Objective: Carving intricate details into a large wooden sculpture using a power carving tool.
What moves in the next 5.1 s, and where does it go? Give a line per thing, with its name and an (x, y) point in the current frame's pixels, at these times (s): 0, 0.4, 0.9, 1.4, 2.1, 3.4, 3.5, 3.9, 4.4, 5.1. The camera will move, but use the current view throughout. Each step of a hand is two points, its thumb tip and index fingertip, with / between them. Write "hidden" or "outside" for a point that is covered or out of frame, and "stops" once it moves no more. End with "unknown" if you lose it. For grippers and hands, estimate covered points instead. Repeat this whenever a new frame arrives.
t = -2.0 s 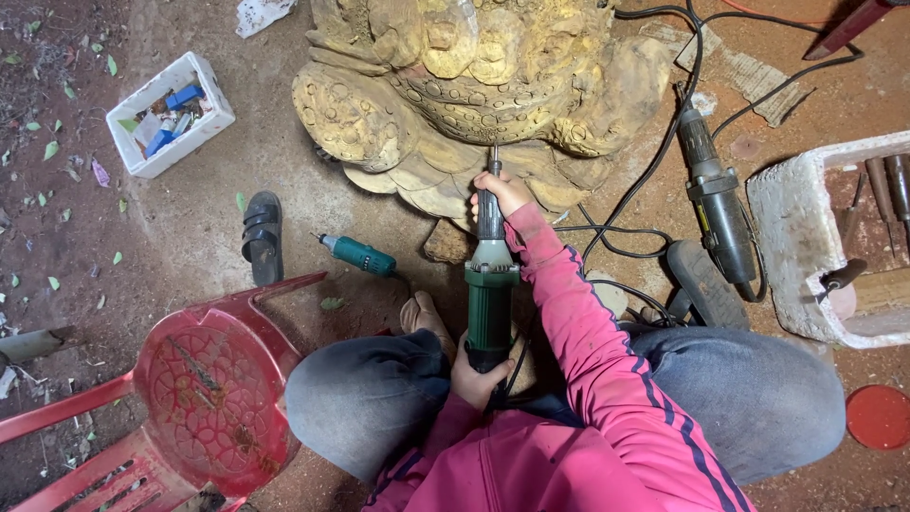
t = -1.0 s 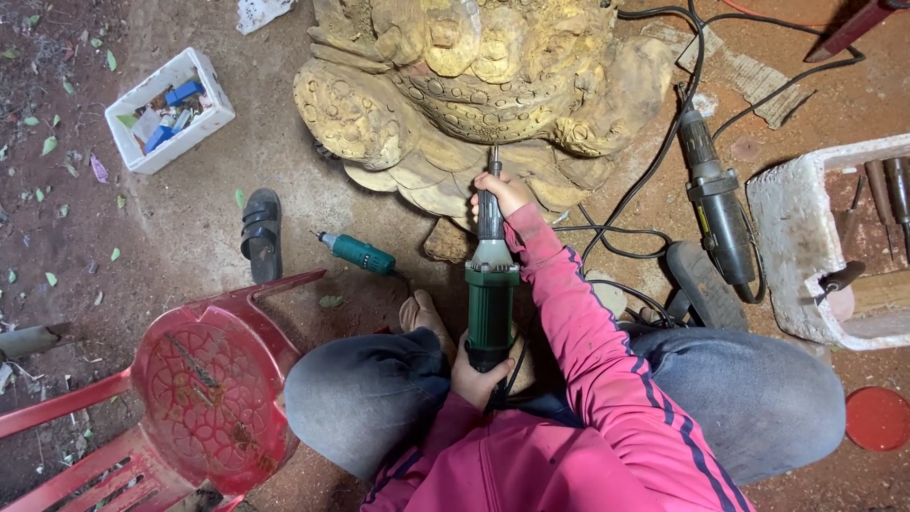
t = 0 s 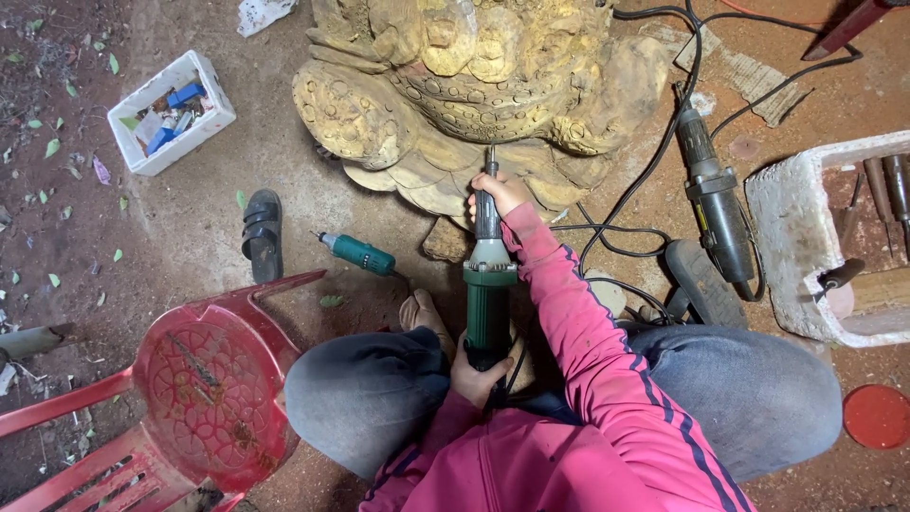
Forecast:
left hand: (519, 355)/(480, 320) (517, 359)/(479, 323) (519, 358)/(481, 321) (517, 356)/(477, 322) (518, 355)/(479, 322) (482, 375)/(464, 337) stops

